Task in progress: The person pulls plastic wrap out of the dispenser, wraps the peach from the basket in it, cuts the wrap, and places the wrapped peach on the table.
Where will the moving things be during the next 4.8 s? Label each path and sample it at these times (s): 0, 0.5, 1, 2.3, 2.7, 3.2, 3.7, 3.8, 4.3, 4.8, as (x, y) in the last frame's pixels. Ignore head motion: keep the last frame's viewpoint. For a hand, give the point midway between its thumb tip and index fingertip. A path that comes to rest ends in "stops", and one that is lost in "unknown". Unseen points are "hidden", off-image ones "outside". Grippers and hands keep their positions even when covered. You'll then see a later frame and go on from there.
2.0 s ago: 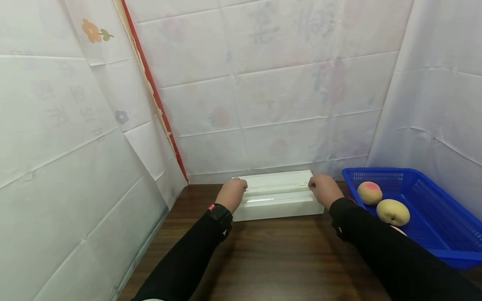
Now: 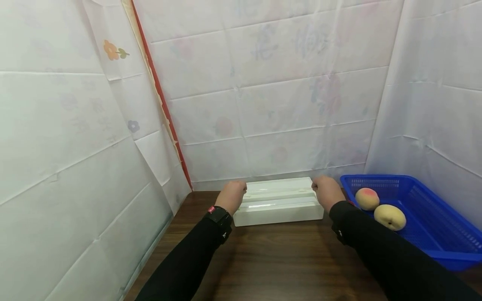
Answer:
left hand: (240, 192) (240, 190) (240, 188) (237, 187) (236, 186) (236, 184) (235, 183) stops
right hand: (308, 188) (309, 188) (311, 186) (312, 184) (312, 183) (313, 181) (315, 180) (315, 180) (317, 177) (318, 175)

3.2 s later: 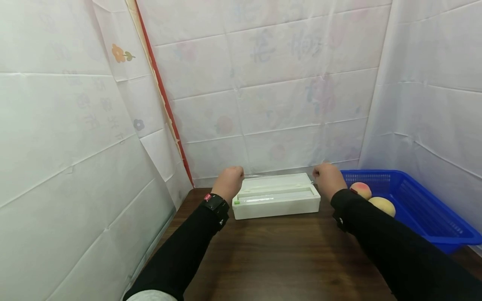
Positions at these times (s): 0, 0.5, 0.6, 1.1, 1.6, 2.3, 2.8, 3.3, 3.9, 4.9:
left hand: (236, 179) (235, 177) (236, 177) (236, 176) (235, 174) (234, 172) (234, 170) (234, 168) (235, 166) (233, 164)
right hand: (308, 175) (310, 174) (310, 174) (312, 172) (312, 169) (313, 167) (313, 166) (314, 165) (316, 162) (318, 160)

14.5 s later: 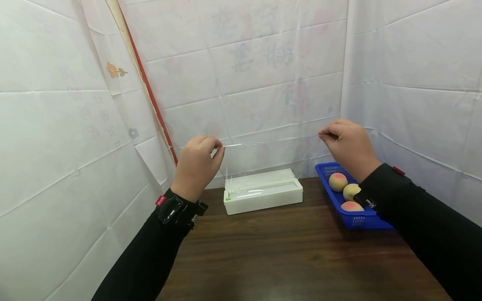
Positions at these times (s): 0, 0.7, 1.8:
left hand: (215, 148) (214, 149) (214, 158)

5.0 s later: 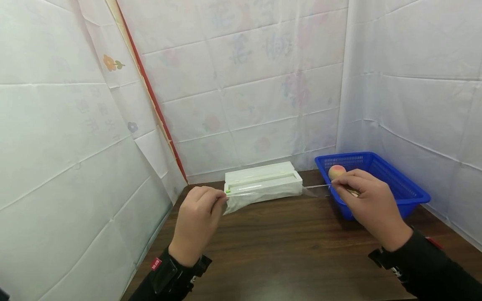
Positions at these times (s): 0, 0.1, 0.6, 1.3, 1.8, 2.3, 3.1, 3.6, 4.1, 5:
clear plastic wrap sheet: (270, 193) (269, 195) (268, 201) (267, 209) (266, 216) (270, 223) (271, 231) (272, 235) stops
left hand: (220, 199) (220, 200) (222, 211) (224, 229) (227, 244) (231, 258) (234, 278) (233, 291) (235, 277) (254, 220)
right hand: (328, 188) (327, 190) (324, 202) (321, 220) (320, 238) (322, 248) (318, 265) (322, 277) (317, 266) (300, 214)

